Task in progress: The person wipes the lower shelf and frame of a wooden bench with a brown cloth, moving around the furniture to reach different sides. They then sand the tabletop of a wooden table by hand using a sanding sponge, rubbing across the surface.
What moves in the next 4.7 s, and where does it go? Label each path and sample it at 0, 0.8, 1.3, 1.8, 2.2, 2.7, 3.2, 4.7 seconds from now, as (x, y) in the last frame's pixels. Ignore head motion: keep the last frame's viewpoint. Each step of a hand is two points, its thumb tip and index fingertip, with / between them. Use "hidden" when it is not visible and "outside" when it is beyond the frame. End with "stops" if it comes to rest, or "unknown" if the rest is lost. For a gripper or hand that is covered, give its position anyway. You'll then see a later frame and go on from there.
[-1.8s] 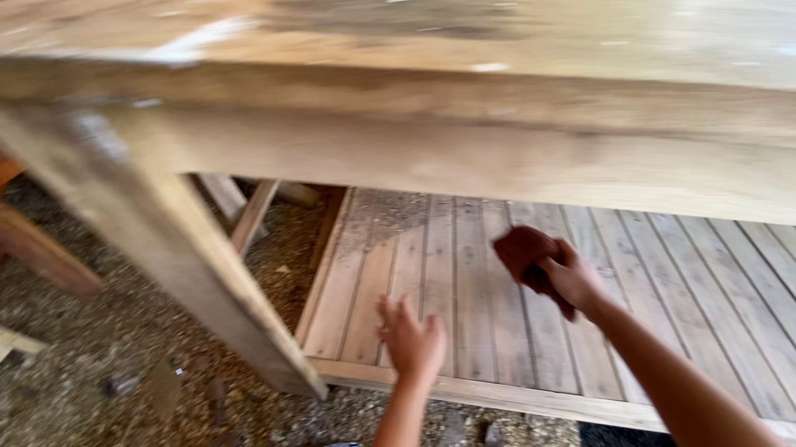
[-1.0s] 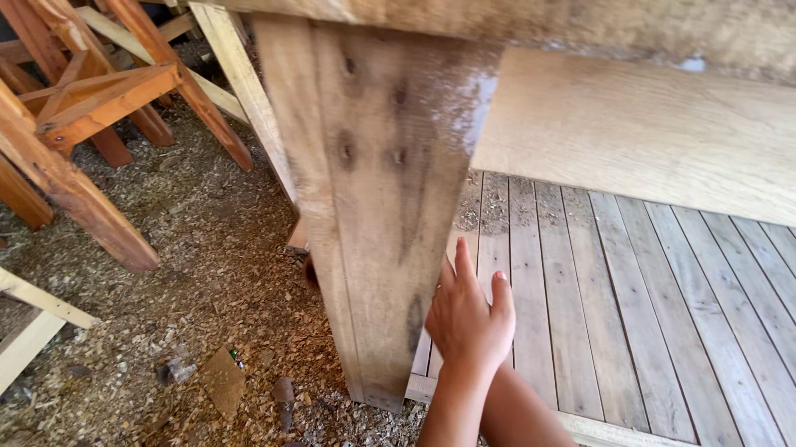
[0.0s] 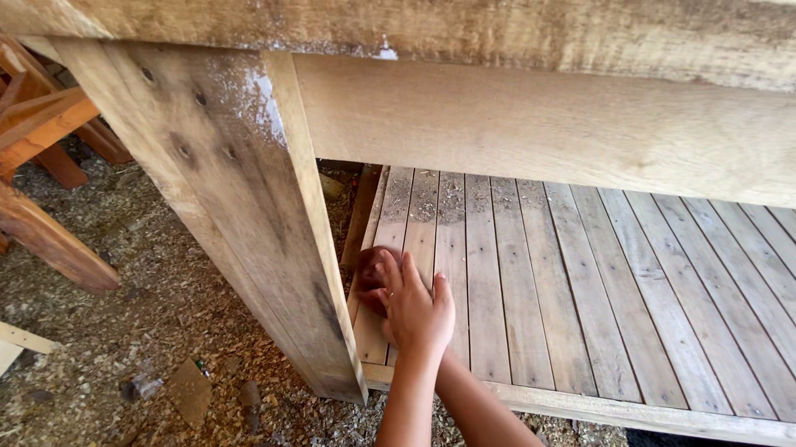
brown cloth: (374, 276) (488, 238) (456, 289) (481, 243) (566, 208) (332, 232) (496, 178) hidden
left hand: (442, 271)/(404, 249) (446, 268)/(412, 249) (439, 321)/(437, 323) (415, 288)/(397, 261) (413, 277)/(394, 253) (373, 290)/(331, 277) (382, 281)/(346, 273) (390, 275)/(370, 261)
right hand: (444, 269)/(405, 248) (507, 235)/(490, 225) (434, 269)/(425, 260) (496, 229)/(506, 223) (580, 210)/(588, 196) (327, 232)/(316, 208) (489, 174)/(502, 157) (282, 244)/(274, 223)

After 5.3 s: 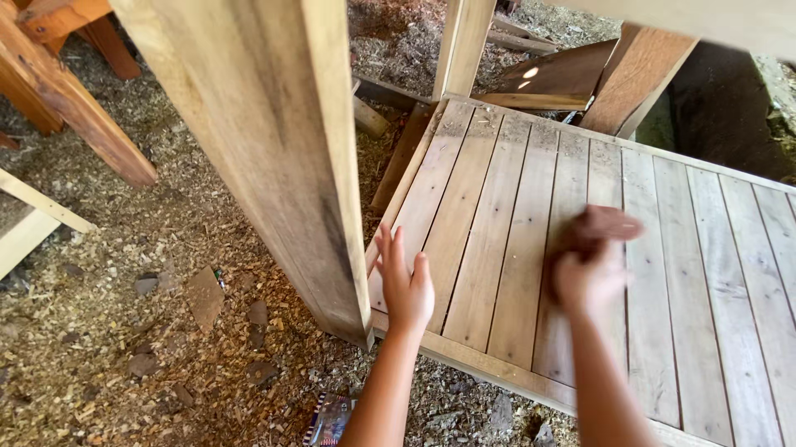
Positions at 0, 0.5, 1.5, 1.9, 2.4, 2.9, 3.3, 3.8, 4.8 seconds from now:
brown cloth: (597, 233) (407, 211) (498, 277) (521, 437) (491, 374) (768, 418) (565, 401) outside outside
left hand: (422, 253)/(399, 225) (423, 217)/(405, 182) (443, 230)/(436, 217) (477, 229)/(471, 219) (486, 238)/(483, 227) (560, 295)/(551, 273) (560, 296)/(552, 270) (583, 307)/(578, 287) (600, 328)/(593, 301)
right hand: (576, 247)/(588, 213) (430, 214)/(428, 193) (508, 313)/(510, 257) outside/(477, 443) (472, 406)/(456, 388) outside/(791, 397) (543, 441)/(533, 394) outside (757, 436)/outside

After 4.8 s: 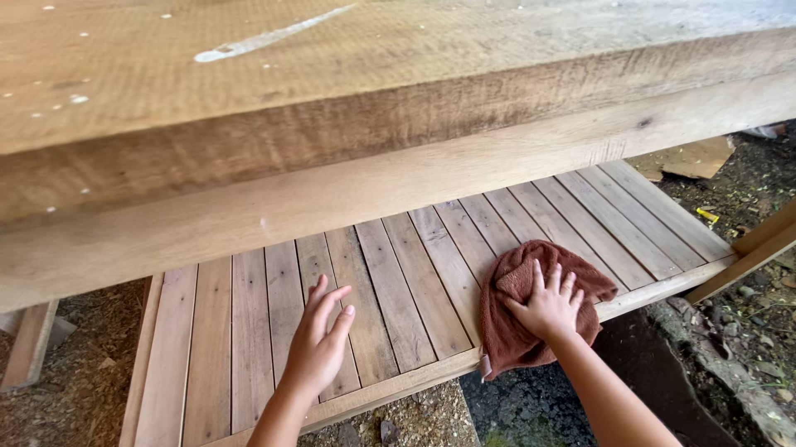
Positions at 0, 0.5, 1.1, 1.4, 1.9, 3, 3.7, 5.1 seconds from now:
brown cloth: (535, 304) (370, 398) (381, 272) (522, 239) (739, 348) (297, 374) (251, 307) hidden
left hand: (351, 308)/(349, 290) (355, 297)/(353, 278) (386, 307)/(377, 280) (418, 316)/(411, 288) (493, 319)/(482, 291) (292, 321)/(281, 308) (205, 293)/(214, 292) unknown
right hand: (506, 298)/(542, 256) (362, 424)/(337, 405) (359, 313)/(352, 285) (498, 250)/(496, 230) (690, 299)/(684, 280) (318, 360)/(287, 331) (245, 288)/(258, 277) unknown

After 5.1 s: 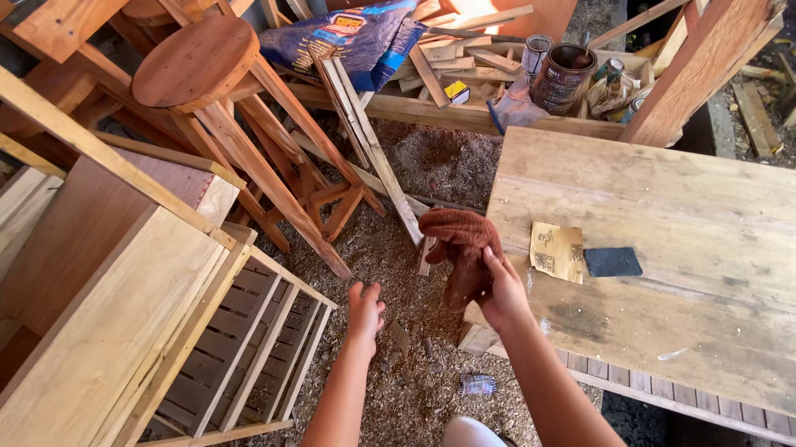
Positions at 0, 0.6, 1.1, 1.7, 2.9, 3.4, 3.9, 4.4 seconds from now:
brown cloth: (461, 251) (424, 205) (442, 176) (455, 165) (499, 287) (533, 256) (519, 242) (515, 251)
left hand: (377, 286)/(362, 281) (410, 192)/(405, 184) (435, 164)/(434, 179) (450, 147)/(461, 161) (479, 225)/(478, 225) (498, 214)/(499, 212) (506, 225)/(507, 224) (508, 224)/(510, 227)
right hand: (489, 249)/(483, 244) (428, 222)/(438, 211) (442, 195)/(455, 180) (486, 155)/(485, 158) (505, 278)/(523, 292) (544, 246)/(562, 249) (532, 219)/(544, 213) (550, 230)/(556, 227)

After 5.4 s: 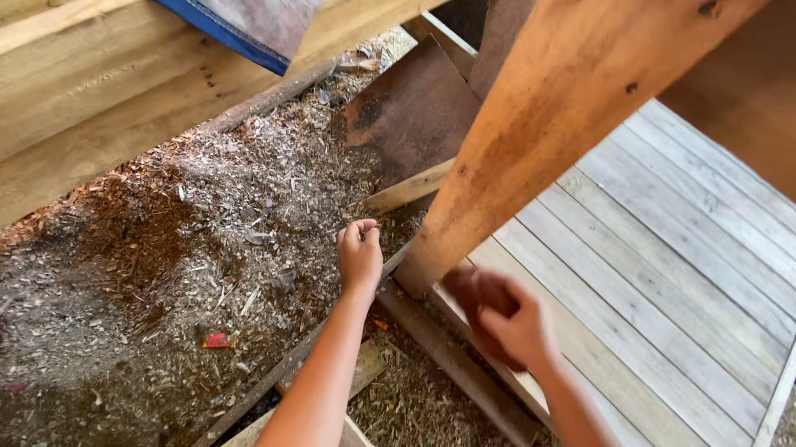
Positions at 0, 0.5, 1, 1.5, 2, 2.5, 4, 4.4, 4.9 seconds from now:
brown cloth: (485, 308) (470, 279) (435, 333) (598, 310) (438, 332) (441, 326) hidden (691, 194) (684, 192)
left hand: (373, 228)/(374, 225) (393, 280)/(382, 240) (375, 307)/(373, 289) (377, 294)/(375, 265) (368, 291)/(361, 250) (386, 300)/(385, 280) (498, 229)/(493, 221) (524, 231)/(517, 228) (517, 225)/(512, 222)
right hand: (471, 313)/(468, 274) (462, 323)/(458, 288) (437, 368)/(427, 337) (592, 311)/(608, 291) (460, 345)/(444, 313) (456, 357)/(433, 333) (484, 161)/(494, 142) (658, 188)/(713, 171) (528, 129)/(536, 111)

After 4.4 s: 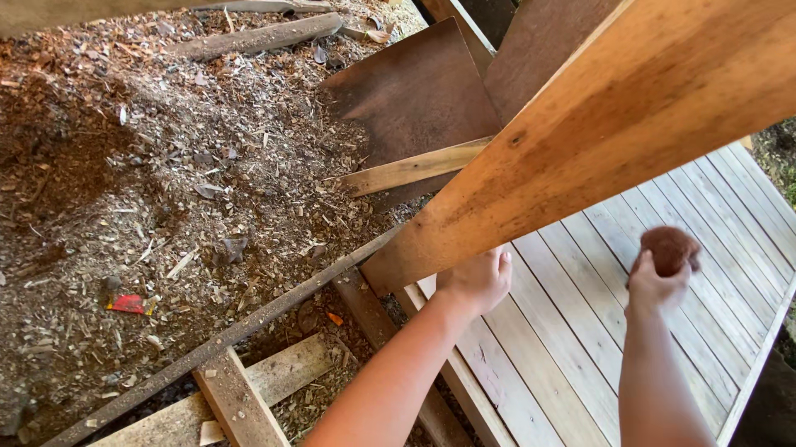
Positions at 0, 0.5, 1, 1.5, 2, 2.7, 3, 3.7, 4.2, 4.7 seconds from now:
brown cloth: (668, 251) (659, 247) (651, 245) hidden hidden (629, 282) (397, 193) (696, 313) (571, 198) (415, 211)
left hand: (508, 253)/(499, 248) (503, 246)/(496, 242) (492, 252)/(488, 248) (493, 249)/(487, 251) (513, 241)/(496, 247) (511, 254)/(500, 207) (516, 253)/(506, 205) (489, 280)/(479, 233) (486, 266)/(477, 227) (500, 276)/(491, 265)
right hand: (640, 238)/(692, 233) (533, 150)/(542, 135) (640, 262)/(654, 248) (609, 167)/(630, 144) (515, 223)/(490, 203) (604, 288)/(632, 260) (507, 227)/(493, 186) (670, 312)/(686, 303) (575, 167)/(576, 151) (479, 254)/(466, 233)

